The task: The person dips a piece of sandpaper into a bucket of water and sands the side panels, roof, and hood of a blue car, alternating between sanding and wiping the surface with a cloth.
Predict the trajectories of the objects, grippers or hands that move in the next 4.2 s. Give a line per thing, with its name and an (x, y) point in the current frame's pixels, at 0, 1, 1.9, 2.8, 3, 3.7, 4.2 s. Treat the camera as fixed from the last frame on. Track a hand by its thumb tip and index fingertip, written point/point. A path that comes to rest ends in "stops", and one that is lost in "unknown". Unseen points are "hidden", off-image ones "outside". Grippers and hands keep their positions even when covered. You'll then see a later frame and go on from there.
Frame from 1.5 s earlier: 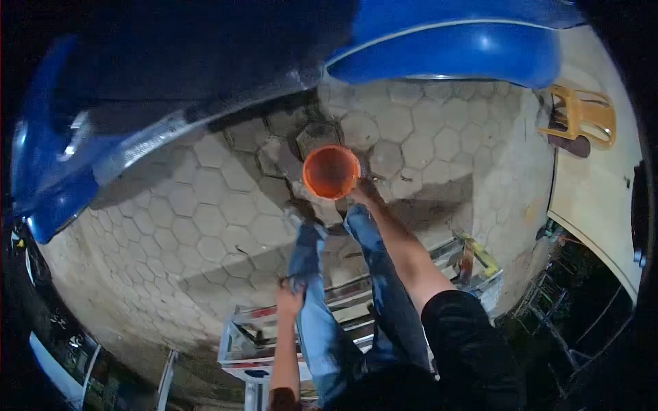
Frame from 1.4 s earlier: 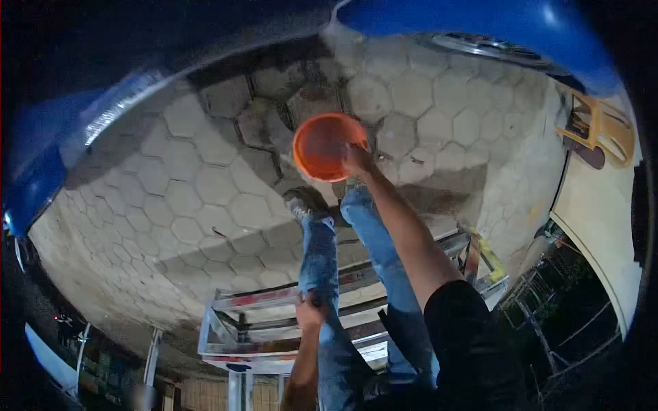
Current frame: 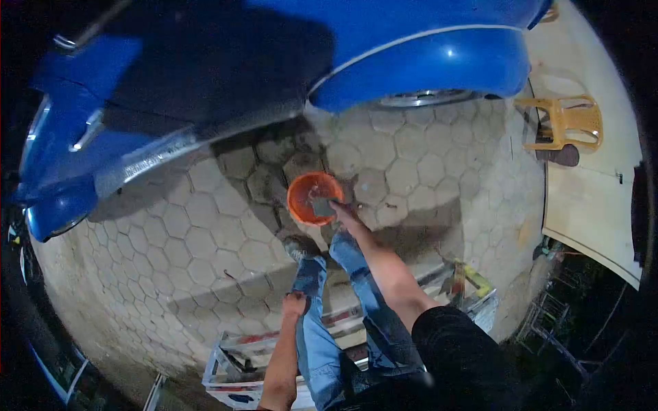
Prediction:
gray sandpaper piece: (323, 207) (337, 288) hidden hidden hidden hidden hidden
left hand: (306, 296)/(302, 292) (274, 274)/(279, 277) (97, 303)/(99, 298) unknown
right hand: (328, 202)/(332, 203) (358, 309)/(350, 285) unknown

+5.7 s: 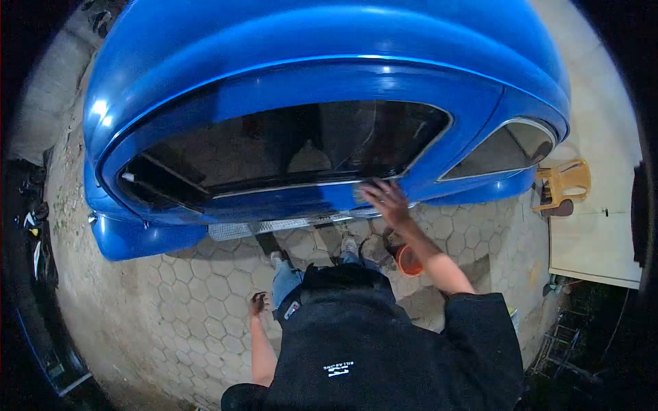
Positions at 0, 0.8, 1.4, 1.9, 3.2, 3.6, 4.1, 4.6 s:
gray sandpaper piece: (366, 192) (333, 192) (370, 189) (340, 194) (234, 206) (260, 202) (349, 197) (340, 198)
left hand: (259, 291)/(265, 291) (231, 272)/(235, 271) (263, 305)/(267, 302) (267, 306)/(272, 303) (219, 286)/(225, 286) (239, 299)/(243, 298) (250, 289)/(254, 289) (253, 305)/(257, 303)
right hand: (369, 202)/(357, 191) (329, 200)/(324, 193) (364, 201)/(352, 193) (338, 203)/(325, 198) (242, 213)/(233, 210) (263, 209)/(256, 207) (343, 204)/(337, 201) (334, 203)/(324, 202)

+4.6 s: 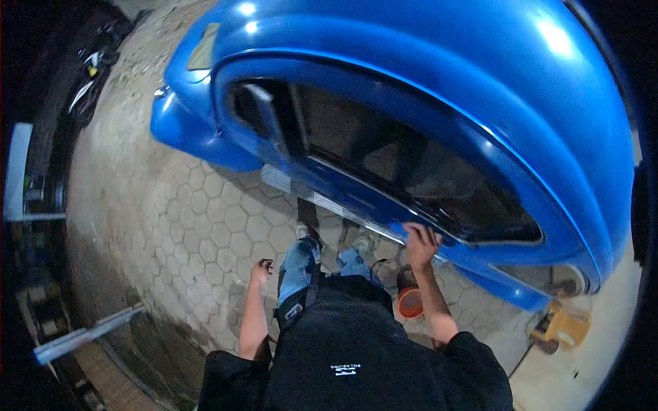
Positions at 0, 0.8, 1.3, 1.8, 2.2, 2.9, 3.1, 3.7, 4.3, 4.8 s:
gray sandpaper piece: (415, 229) (324, 170) (242, 133) (238, 131) (236, 130) (229, 136) (227, 135) (242, 146) (234, 120) (224, 81)
left hand: (268, 261)/(272, 260) (226, 262)/(229, 262) (217, 259)/(223, 261) (198, 237)/(202, 238) (187, 192)/(191, 193) (173, 178)/(176, 180) (177, 164)/(180, 167) (181, 178)/(182, 182) (187, 165)/(191, 169) (193, 158)/(197, 162)
right hand: (408, 230)/(402, 224) (321, 184)/(321, 182) (243, 140)/(242, 139) (237, 135)/(237, 133) (233, 126)/(238, 124) (229, 130)/(232, 130) (227, 129)/(230, 129) (244, 140)/(247, 141) (232, 114)/(239, 113) (222, 78)/(229, 75)

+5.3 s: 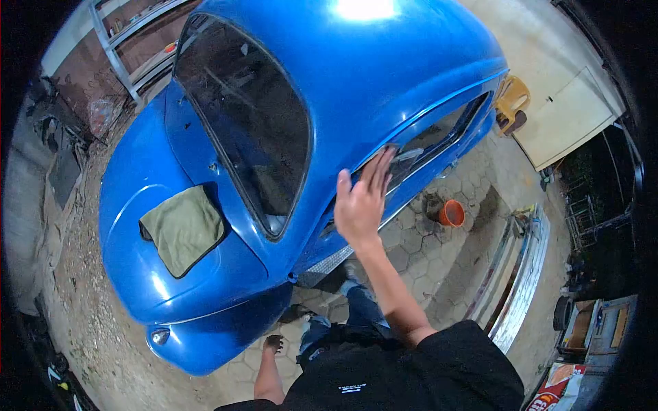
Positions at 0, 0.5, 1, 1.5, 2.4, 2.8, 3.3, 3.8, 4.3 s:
gray sandpaper piece: (383, 157) (454, 104) (492, 83) (498, 87) (485, 120) (498, 105) (500, 91) (477, 94) (466, 98)
left hand: (280, 335)/(284, 335) (300, 303)/(304, 307) (356, 265)/(354, 272) (423, 201)/(419, 207) (498, 172)/(495, 173) (504, 178)/(498, 182) (499, 188)/(490, 191) (481, 244)/(472, 246) (445, 274)/(437, 272)
right hand: (349, 160)/(395, 142) (436, 102)/(458, 100) (486, 75)/(492, 84) (494, 89)/(500, 86) (488, 122)/(484, 119) (500, 104)/(496, 99) (505, 94)/(497, 94) (481, 103)/(477, 93) (462, 106)/(459, 95)

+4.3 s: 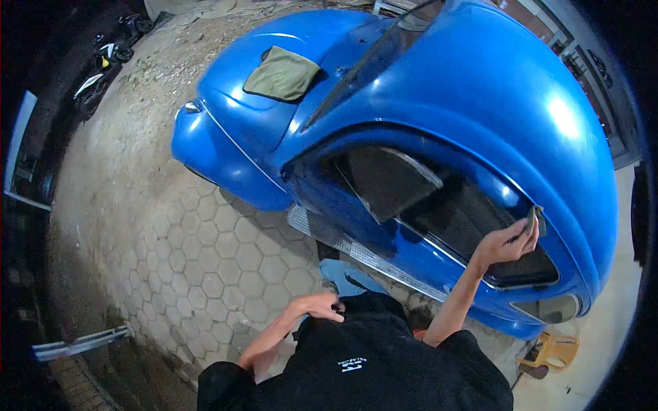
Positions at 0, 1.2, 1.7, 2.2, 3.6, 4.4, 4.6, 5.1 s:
gray sandpaper piece: (536, 220) (315, 132) (310, 131) (312, 128) (319, 124) (292, 119) (296, 111) (296, 94)
olive green cloth: (282, 75) (282, 75) (282, 75) (282, 75) (282, 75) (244, 63) stops
left hand: (339, 321)/(339, 314) (231, 205)/(231, 208) (206, 226)/(205, 232) (233, 195)/(237, 201) (277, 118)/(279, 108) (262, 75)/(264, 63) (274, 80)/(280, 69) (272, 79)/(281, 71)
right hand: (525, 220)/(533, 212) (306, 135)/(308, 130) (295, 142)/(299, 131) (293, 139)/(300, 129) (297, 132)/(310, 119) (278, 122)/(291, 110) (279, 110)/(298, 102) (282, 94)/(301, 84)

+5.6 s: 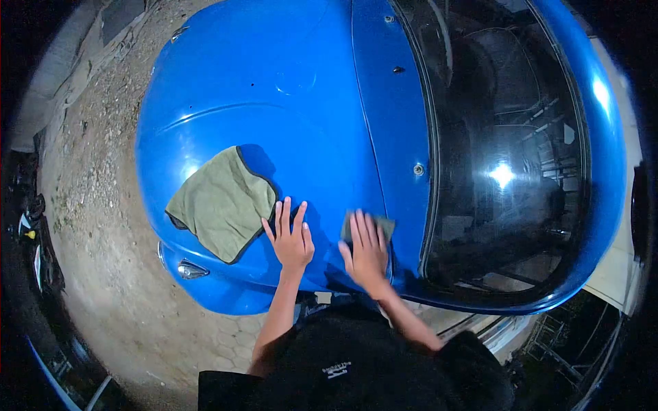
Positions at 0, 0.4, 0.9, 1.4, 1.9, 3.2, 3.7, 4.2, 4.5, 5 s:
gray sandpaper piece: (368, 228) (368, 167) (365, 317) (380, 326) (403, 346) (448, 357) (475, 317) (484, 261) (477, 259) (500, 275)
left hand: (303, 224)/(303, 203) (301, 225)/(303, 204) (302, 238)/(301, 220) (295, 321)/(289, 312) (322, 388)/(321, 384) (421, 365)/(417, 364) (436, 350)/(430, 350) (479, 311)/(474, 309) (488, 301)/(485, 298) (477, 319)/(472, 319)
right hand: (341, 234)/(354, 205) (344, 184)/(356, 158) (361, 321)/(363, 309) (381, 329)/(384, 322) (400, 346)/(401, 341) (449, 357)/(450, 354) (476, 318)/(476, 315) (483, 261)/(482, 257) (476, 260)/(475, 257) (500, 271)/(497, 270)

